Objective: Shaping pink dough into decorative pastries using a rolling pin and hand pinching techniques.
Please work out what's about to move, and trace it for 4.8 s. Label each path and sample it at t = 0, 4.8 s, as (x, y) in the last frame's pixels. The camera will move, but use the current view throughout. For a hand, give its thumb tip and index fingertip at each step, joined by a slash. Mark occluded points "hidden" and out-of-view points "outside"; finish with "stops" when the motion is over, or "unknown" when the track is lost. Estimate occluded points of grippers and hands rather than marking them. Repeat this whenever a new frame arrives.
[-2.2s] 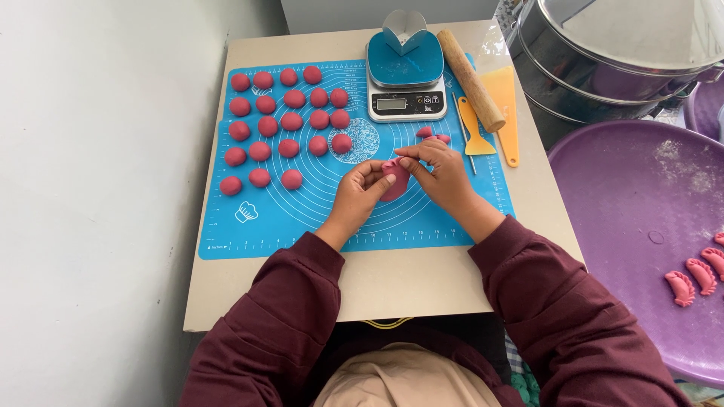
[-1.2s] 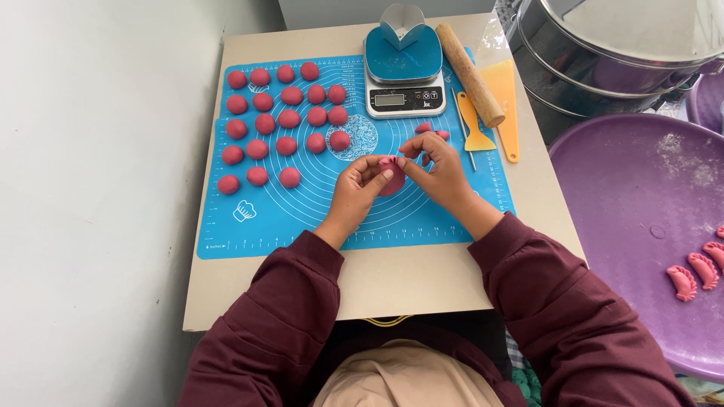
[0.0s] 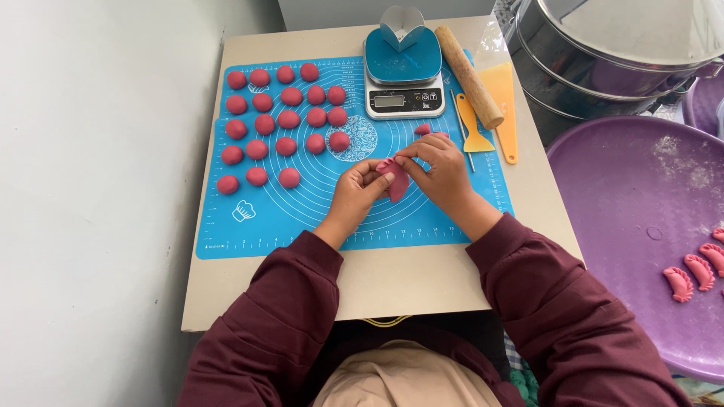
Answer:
pink crimped dough dumpling: (395, 180) (380, 183)
left hand: (394, 175)/(393, 163) (365, 152)/(352, 132)
right hand: (397, 155)/(397, 155) (645, 245)/(647, 239)

